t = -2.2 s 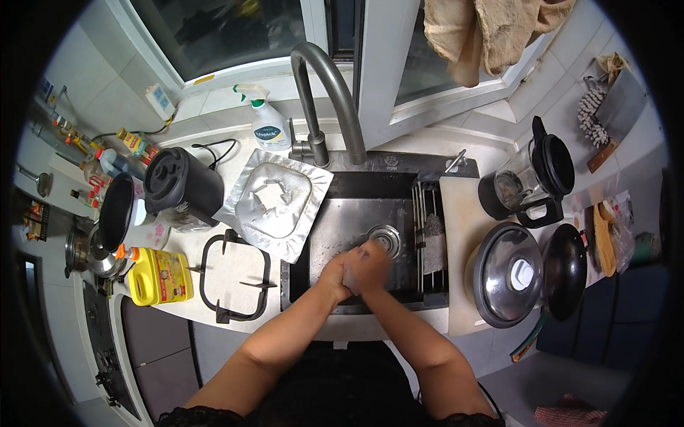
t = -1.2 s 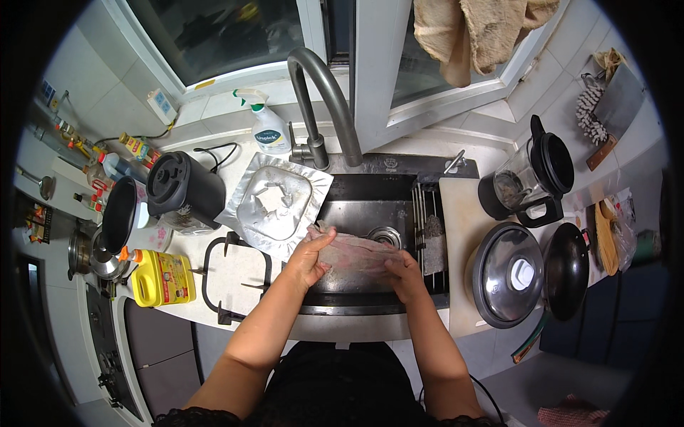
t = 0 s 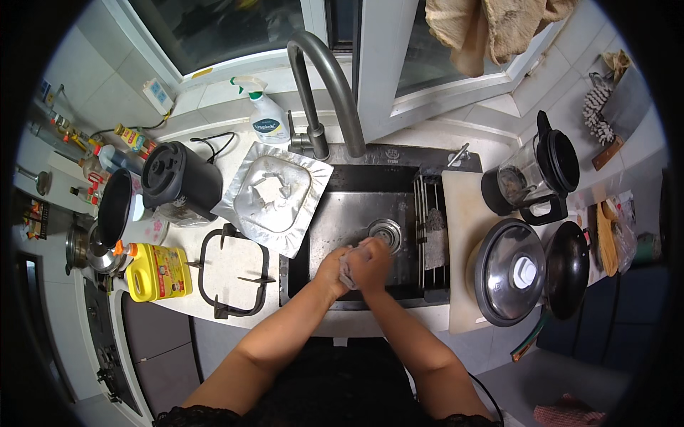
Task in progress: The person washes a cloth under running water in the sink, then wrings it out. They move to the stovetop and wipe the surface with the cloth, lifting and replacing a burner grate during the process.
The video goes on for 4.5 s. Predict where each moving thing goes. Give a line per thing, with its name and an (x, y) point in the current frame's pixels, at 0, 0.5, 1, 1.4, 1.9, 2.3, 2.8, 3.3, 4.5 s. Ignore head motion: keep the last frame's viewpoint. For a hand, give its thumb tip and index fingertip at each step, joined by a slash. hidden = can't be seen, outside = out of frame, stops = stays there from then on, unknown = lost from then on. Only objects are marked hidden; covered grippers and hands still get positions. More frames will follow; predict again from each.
pinkish-gray dishcloth: (349, 270) (348, 270) (357, 267) (364, 266) (364, 254) (348, 260) (338, 277) (355, 270) (364, 270)
left hand: (347, 246)/(362, 249) (349, 249)/(359, 251) (352, 249)/(361, 249) (370, 255)/(361, 256) (338, 246)/(350, 247) (327, 230)/(347, 234) (344, 242)/(359, 249) (350, 245)/(364, 248) (352, 270)/(342, 270)
right hand: (359, 250)/(366, 253) (342, 260)/(351, 261) (372, 240)/(371, 243) (384, 248)/(356, 262) (373, 244)/(371, 228) (370, 247)/(369, 245) (344, 261)/(349, 254) (356, 247)/(363, 249) (379, 247)/(368, 244)

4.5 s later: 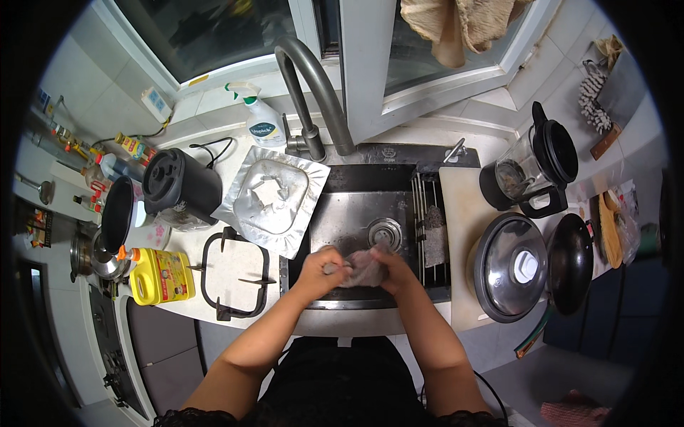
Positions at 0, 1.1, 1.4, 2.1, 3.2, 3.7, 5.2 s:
pinkish-gray dishcloth: (362, 269) (341, 256) (342, 271) (342, 257) (366, 253) (341, 253) (338, 269)
left hand: (350, 270)/(339, 270) (339, 244)/(349, 246) (347, 247)/(351, 247) (343, 245)/(349, 245) (339, 239)/(346, 236) (320, 223)/(339, 228) (337, 243)/(341, 240)
right hand: (376, 246)/(366, 244) (337, 266)/(347, 271) (352, 246)/(359, 253) (340, 262)/(347, 268) (410, 221)/(395, 226) (358, 249)/(359, 244) (341, 252)/(348, 252)

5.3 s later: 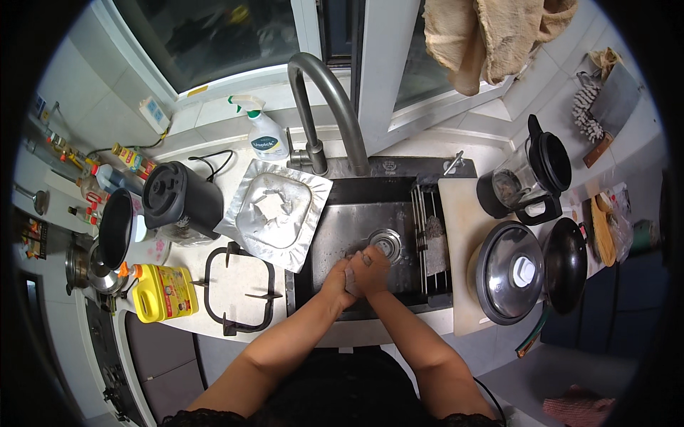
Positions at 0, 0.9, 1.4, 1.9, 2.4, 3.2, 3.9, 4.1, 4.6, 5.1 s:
pinkish-gray dishcloth: (353, 278) (371, 259) (372, 260) (338, 290) (352, 280) (338, 289) (365, 267) (358, 267) (346, 272) (351, 279)
left hand: (351, 257)/(360, 256) (363, 278)/(360, 253) (328, 251)/(350, 258) (337, 252)/(355, 262) (349, 257)/(360, 262) (355, 264)/(364, 265) (346, 279)/(343, 279) (338, 258)/(353, 262) (330, 250)/(346, 248) (348, 257)/(361, 254)
right hand: (350, 260)/(358, 263) (408, 245)/(377, 248) (400, 244)/(381, 258) (338, 281)/(344, 281) (346, 268)/(353, 272) (332, 284)/(334, 274) (393, 260)/(383, 249) (381, 277)/(363, 259) (360, 265)/(354, 271) (347, 274)/(356, 276)

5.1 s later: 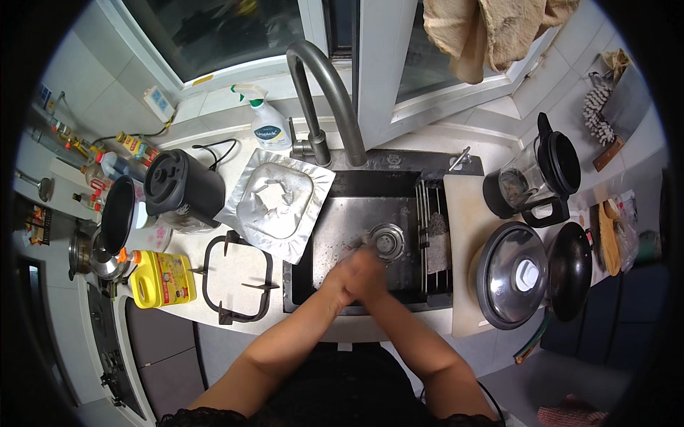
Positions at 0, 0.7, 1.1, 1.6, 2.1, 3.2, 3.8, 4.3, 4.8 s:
pinkish-gray dishcloth: (351, 273) (355, 282) (358, 274) (352, 269) (360, 276) (355, 278) (350, 276) (349, 281) (362, 265)
left hand: (349, 250)/(362, 249) (353, 259)/(363, 260) (356, 255)/(364, 257) (337, 239)/(350, 240) (335, 245)/(358, 251) (349, 254)/(362, 258) (350, 260)/(360, 264) (347, 256)/(359, 261) (330, 234)/(342, 238)
right hand: (345, 268)/(355, 271) (349, 261)/(357, 270) (366, 251)/(370, 257) (358, 294)/(354, 282) (373, 286)/(366, 275) (352, 260)/(360, 259) (339, 271)/(347, 270) (348, 257)/(357, 260) (395, 250)/(386, 251)

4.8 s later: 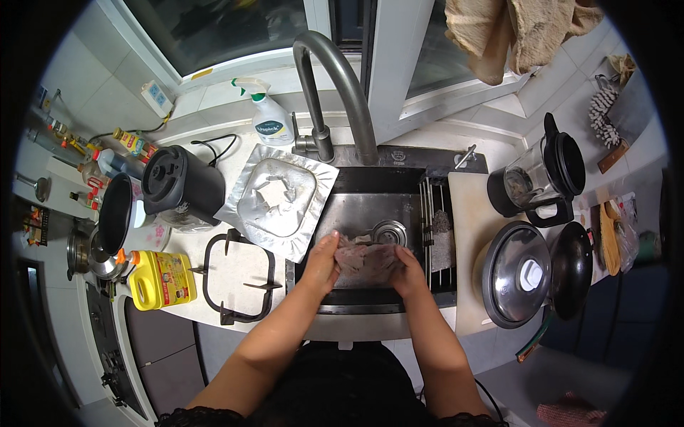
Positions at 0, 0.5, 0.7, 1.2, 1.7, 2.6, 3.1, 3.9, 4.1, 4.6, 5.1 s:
pinkish-gray dishcloth: (366, 264) (367, 267) (362, 262) (368, 271) (358, 276) (367, 270) (361, 267) (358, 274) (348, 278) (362, 272) (366, 269)
left hand: (334, 233)/(346, 236) (351, 240)/(357, 232) (335, 244)/(343, 232) (333, 237)/(365, 245) (354, 244)/(369, 252) (359, 238)/(376, 248) (339, 242)/(370, 250) (339, 242)/(360, 254) (345, 244)/(367, 254) (357, 244)/(367, 254) (345, 233)/(371, 247)
right hand: (399, 248)/(390, 249) (384, 264)/(368, 268) (387, 274)/(368, 269) (393, 245)/(381, 247) (357, 254)/(361, 262) (392, 252)/(364, 254) (377, 254)/(368, 259) (363, 259)/(367, 259) (341, 271)/(352, 276) (372, 250)/(377, 256) (387, 245)/(373, 251)

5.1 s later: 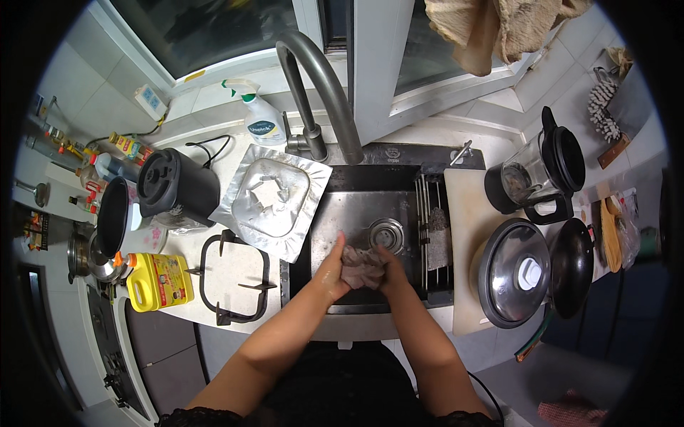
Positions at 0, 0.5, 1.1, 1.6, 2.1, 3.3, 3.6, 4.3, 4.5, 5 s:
pinkish-gray dishcloth: (361, 268) (358, 262) (351, 269) (349, 270) (356, 277) (338, 269) (336, 279) (354, 252) (350, 253) (367, 259)
left hand: (338, 232)/(366, 246) (325, 224)/(353, 236) (342, 244)/(360, 253) (350, 252)/(363, 260) (357, 255)/(365, 258) (343, 254)/(358, 255) (347, 254)/(359, 254) (305, 224)/(311, 228) (293, 214)/(301, 220) (357, 221)/(364, 227)
right hand: (383, 244)/(369, 249) (394, 248)/(366, 244) (351, 258)/(357, 258) (341, 267)/(347, 265) (363, 247)/(367, 251) (332, 263)/(338, 262) (329, 273)/(335, 271) (403, 246)/(398, 246) (402, 254)/(402, 246) (374, 262)/(358, 252)

